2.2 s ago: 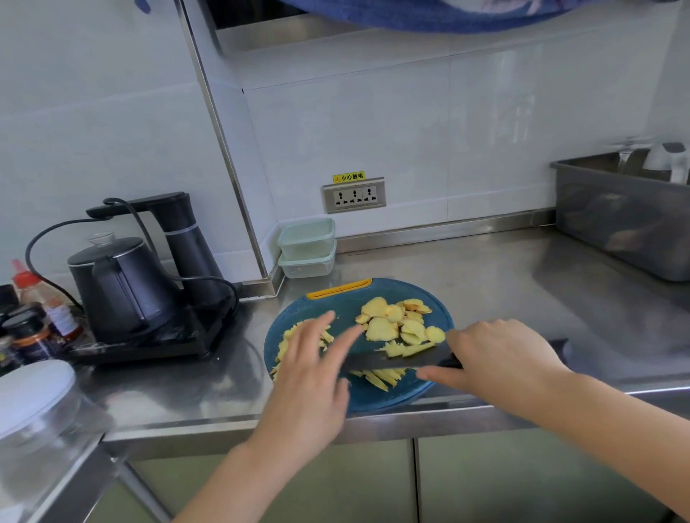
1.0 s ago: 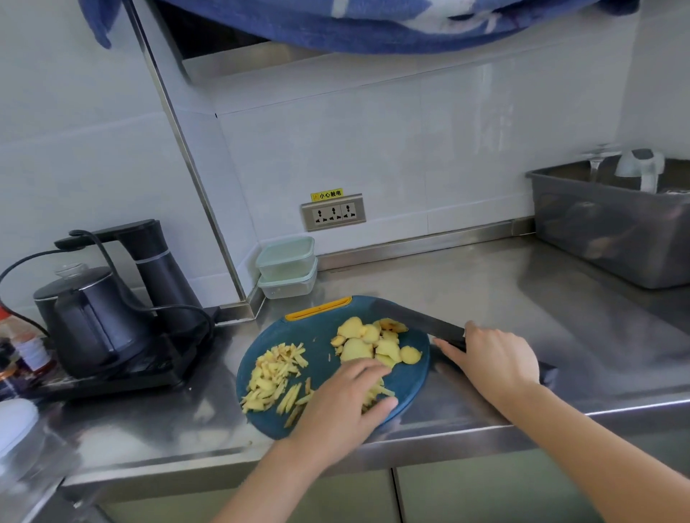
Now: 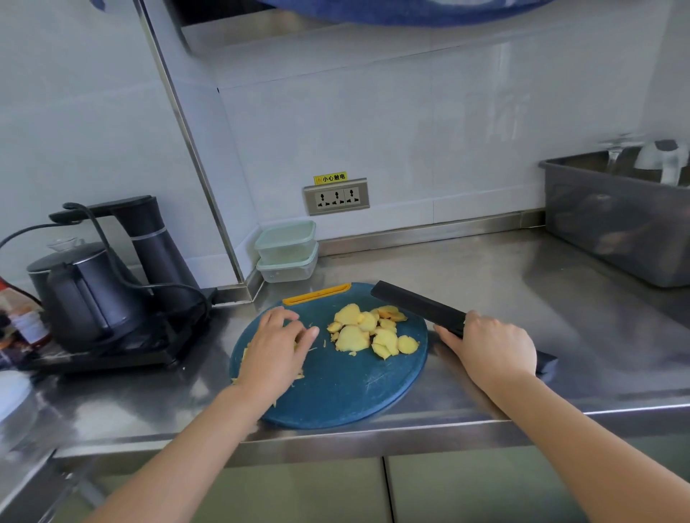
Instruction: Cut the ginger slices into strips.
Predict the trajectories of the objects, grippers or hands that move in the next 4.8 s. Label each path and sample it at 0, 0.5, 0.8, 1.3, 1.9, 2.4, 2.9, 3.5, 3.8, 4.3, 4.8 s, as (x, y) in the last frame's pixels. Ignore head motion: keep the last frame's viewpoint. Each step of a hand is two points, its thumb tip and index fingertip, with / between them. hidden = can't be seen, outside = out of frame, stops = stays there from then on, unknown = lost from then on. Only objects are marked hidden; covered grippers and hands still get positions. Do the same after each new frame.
large ginger slice: (351, 340) (351, 340) (351, 340) (351, 340) (340, 316) (358, 381) (352, 383) stops
oval ginger slice: (347, 315) (347, 315) (347, 315) (347, 315) (347, 315) (347, 315) (350, 320) (346, 327) (354, 376) stops
small round ginger slice: (367, 321) (367, 321) (367, 321) (367, 321) (367, 321) (367, 321) (367, 321) (367, 321) (367, 321) (367, 321) (351, 318)
left hand: (313, 329)/(305, 341) (347, 308)/(356, 295) (313, 274)/(323, 280) (353, 325)/(349, 313) (346, 308)/(345, 305) (351, 375)/(353, 367) (355, 325)/(362, 299) (346, 318)/(350, 317) (351, 363)/(352, 360) (355, 310)/(355, 314) (352, 317)/(357, 310)

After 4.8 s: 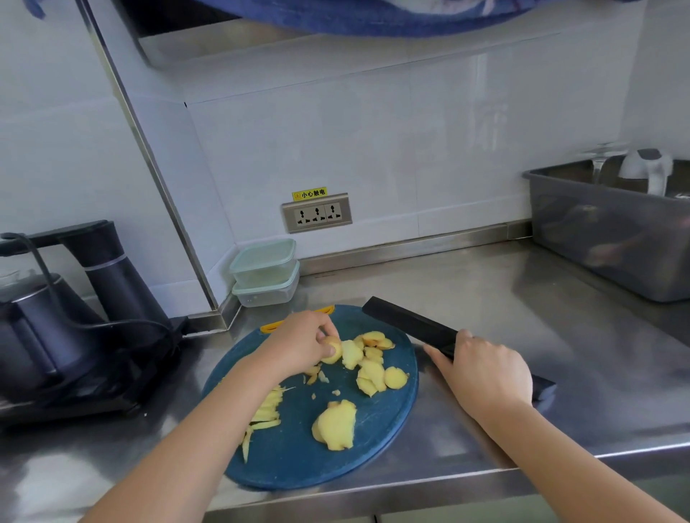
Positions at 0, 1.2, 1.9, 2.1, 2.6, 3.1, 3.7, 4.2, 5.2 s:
black kitchen knife: (448, 341) (447, 346) (451, 381) (464, 386) (395, 405) (391, 408) (410, 414) (374, 421) (393, 407)
large ginger slice: (333, 430) (338, 429) (334, 430) (334, 430) (334, 430) (342, 432) (338, 416) stops
small round ginger slice: (332, 350) (337, 424) (341, 427) (341, 427) (341, 427) (351, 427) (347, 408) (344, 411) (344, 413)
left hand: (334, 347)/(340, 338) (362, 432)/(345, 386) (312, 388)/(307, 349) (323, 375)/(319, 359) (304, 402)/(310, 376) (339, 449)/(359, 407) (345, 429)/(334, 387) (349, 426)/(344, 392) (347, 425)/(339, 404)
right hand: (425, 337)/(460, 349) (427, 345)/(461, 351) (441, 365)/(480, 421) (452, 369)/(492, 425) (380, 375)/(435, 424) (376, 380)/(428, 428) (416, 393)/(414, 368) (379, 417)/(362, 384) (383, 383)/(423, 413)

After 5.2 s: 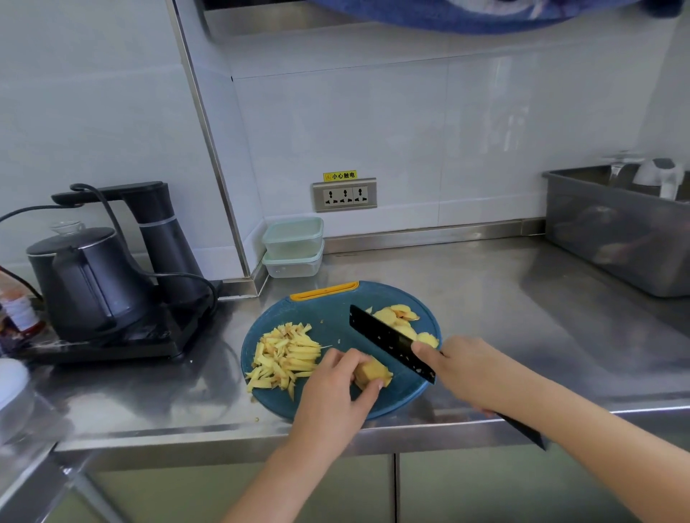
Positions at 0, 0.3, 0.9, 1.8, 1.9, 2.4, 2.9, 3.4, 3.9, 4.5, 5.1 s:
black kitchen knife: (425, 363) (406, 373) (417, 378) (419, 370) (418, 372) (420, 371) (395, 365) (404, 364) (402, 365) (391, 363) (404, 365)
right hand: (419, 342)/(451, 371) (414, 368)/(411, 356) (407, 357)/(440, 400) (414, 348)/(439, 392) (411, 351)/(437, 394) (408, 353)/(440, 393) (386, 345)/(416, 379) (395, 345)/(425, 385) (396, 348)/(424, 386) (381, 341)/(409, 375) (396, 342)/(424, 380)

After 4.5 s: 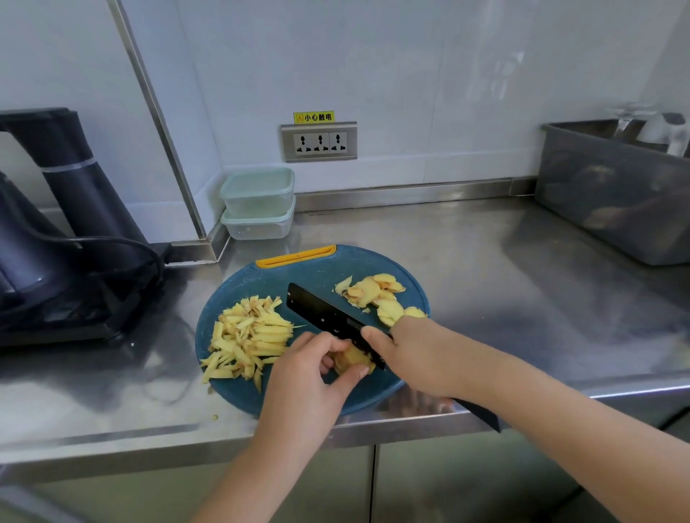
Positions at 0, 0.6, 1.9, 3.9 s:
black kitchen knife: (377, 347) (393, 351) (351, 340) (387, 355)
right hand: (366, 321)/(399, 361) (385, 323)/(417, 368) (354, 323)/(384, 363) (385, 352)/(393, 372)

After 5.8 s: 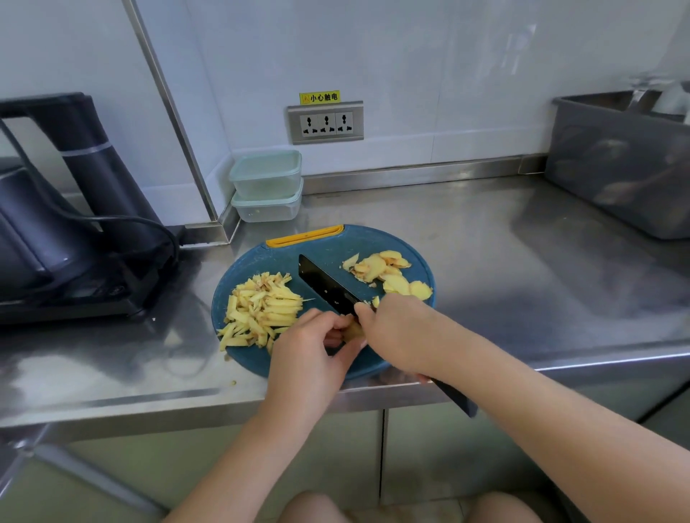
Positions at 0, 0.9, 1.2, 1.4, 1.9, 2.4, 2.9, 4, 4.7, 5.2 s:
black kitchen knife: (361, 314) (390, 322) (388, 327) (379, 327) (370, 323) (370, 315) (387, 322) (365, 321) (384, 328) (375, 331)
right hand: (383, 314)/(380, 314) (383, 298)/(411, 342) (378, 307)/(403, 345) (372, 305)/(395, 342) (383, 310)/(384, 309) (361, 297)/(376, 328) (377, 298)/(404, 339) (366, 321)/(374, 336) (374, 303)/(399, 345) (373, 310)/(394, 350)

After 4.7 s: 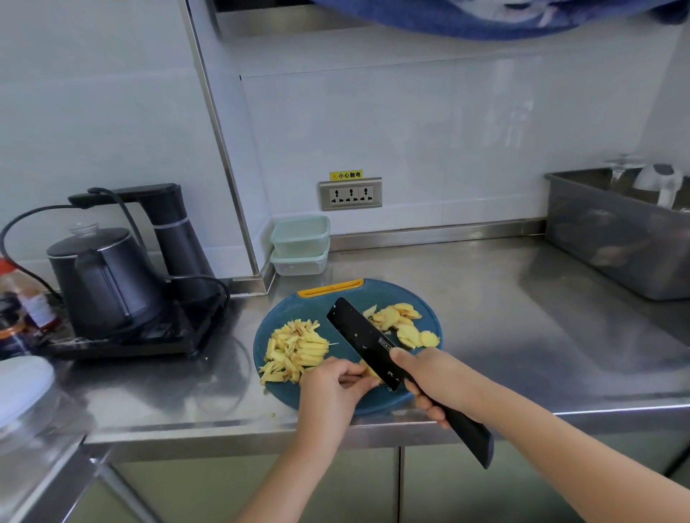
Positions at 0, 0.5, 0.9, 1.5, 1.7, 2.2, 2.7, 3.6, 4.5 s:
black kitchen knife: (399, 372) (391, 374) (386, 373) (394, 360) (398, 370) (391, 374) (385, 381) (382, 381) (355, 360)
left hand: (377, 378)/(370, 366) (376, 376)/(375, 369) (372, 381)/(374, 375) (371, 376)/(372, 365) (367, 371)/(372, 364) (367, 372)/(371, 367) (364, 374)/(353, 378) (363, 379)/(355, 381) (354, 377)/(348, 382)
right hand: (391, 351)/(411, 387) (389, 357)/(406, 391) (383, 361)/(397, 389) (389, 341)/(399, 382) (393, 349)/(409, 387) (386, 356)/(401, 397) (380, 365)/(404, 404) (382, 363)/(398, 396) (360, 371)/(362, 379)

